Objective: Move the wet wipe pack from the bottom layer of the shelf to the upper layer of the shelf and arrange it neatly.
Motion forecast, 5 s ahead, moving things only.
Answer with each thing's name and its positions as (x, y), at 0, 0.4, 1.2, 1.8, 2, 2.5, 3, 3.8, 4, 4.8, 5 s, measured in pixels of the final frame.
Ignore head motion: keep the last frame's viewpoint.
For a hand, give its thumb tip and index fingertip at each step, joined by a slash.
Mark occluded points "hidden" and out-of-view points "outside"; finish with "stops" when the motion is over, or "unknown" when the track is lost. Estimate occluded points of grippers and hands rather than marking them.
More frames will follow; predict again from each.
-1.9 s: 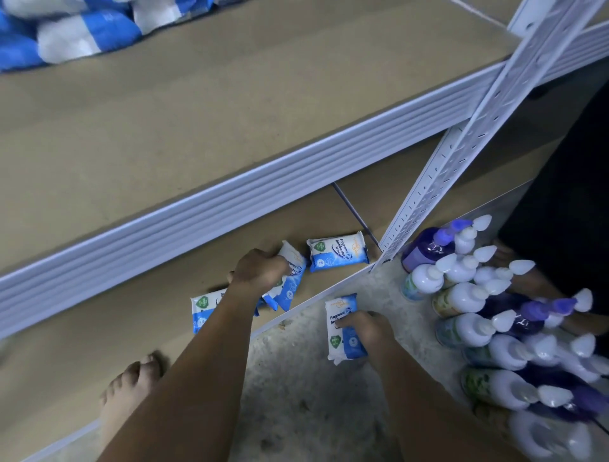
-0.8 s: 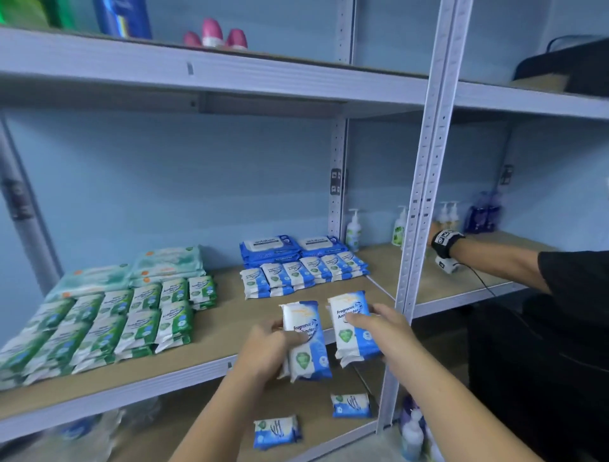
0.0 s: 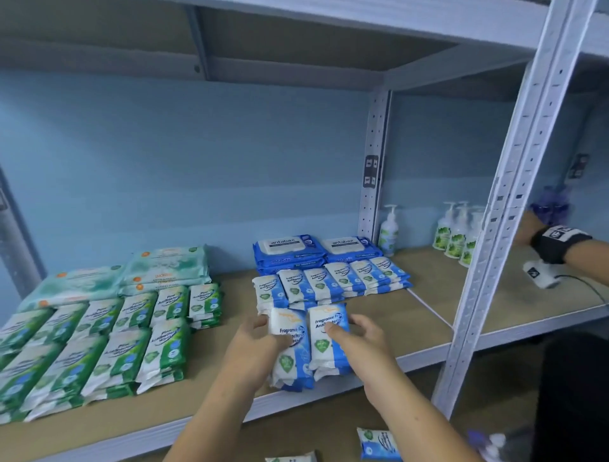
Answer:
blue and white wet wipe packs: (291, 347) (281, 355) (277, 356) (285, 335) (284, 331) (285, 329) (283, 330) (281, 326) (281, 326) (276, 330) (276, 330)
blue and white wet wipe packs: (328, 340) (326, 335) (335, 337) (327, 342) (327, 344) (334, 345) (324, 334) (314, 322) stops
left hand: (292, 339)/(272, 321) (275, 338)/(258, 330) (282, 395)/(266, 354) (285, 357)/(277, 328) (284, 351)/(275, 325) (280, 349)/(284, 323) (279, 352)/(280, 334) (276, 357)/(280, 322) (276, 368)/(282, 325) outside outside
right hand: (327, 318)/(340, 311) (320, 317)/(336, 307) (331, 321)/(343, 312) (327, 328)/(335, 327) (332, 327)/(340, 318) (352, 368)/(344, 346) (347, 356)/(336, 347) (336, 346)/(325, 319) (359, 350)/(351, 322) outside outside

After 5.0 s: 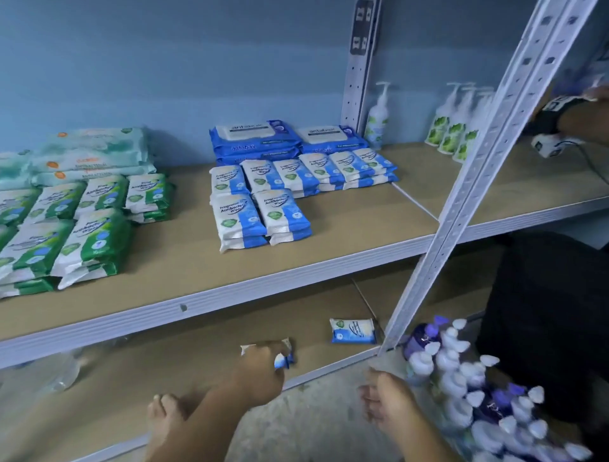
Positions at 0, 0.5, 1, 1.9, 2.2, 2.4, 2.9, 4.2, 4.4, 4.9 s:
blue and white wet wipe packs: (279, 355) (279, 355) (280, 350) (272, 366) (274, 380) (285, 388) (337, 359) (345, 228) stops
blue and white wet wipe packs: (352, 331) (352, 331) (348, 328) (303, 334) (317, 369) (334, 373) (413, 323) (372, 216) (371, 218) (371, 222)
left hand: (276, 366)/(287, 355) (271, 362)/(276, 335) (272, 351)/(279, 331) (273, 362)/(275, 350) (279, 376)/(269, 362) (285, 373)/(264, 353) (335, 327)/(343, 293) (348, 212)/(331, 201) (340, 210)/(326, 201) (340, 244)/(347, 210)
right hand: (365, 378)/(359, 387) (346, 327)/(341, 339) (345, 319)/(348, 329) (302, 347)/(311, 335) (313, 363)/(329, 351) (332, 365)/(344, 354) (417, 306)/(434, 281) (375, 210)/(375, 205) (377, 212)/(377, 211) (373, 216)/(373, 211)

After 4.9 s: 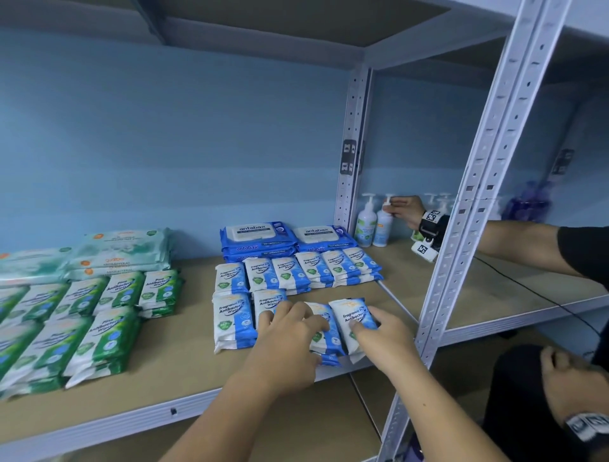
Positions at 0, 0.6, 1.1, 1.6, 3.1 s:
blue and white wet wipe packs: (324, 331) (321, 317) (314, 308) (312, 310) (308, 306)
blue and white wet wipe packs: (353, 327) (355, 327) (355, 327) (352, 322) (336, 297)
left hand: (323, 350)/(329, 317) (325, 332)/(322, 305) (310, 317)/(312, 292) (308, 324)/(306, 296) (300, 315)/(300, 290)
right hand: (354, 321)/(355, 316) (367, 358)/(354, 331) (370, 351)/(353, 333) (364, 337)/(352, 319) (375, 247)/(385, 232)

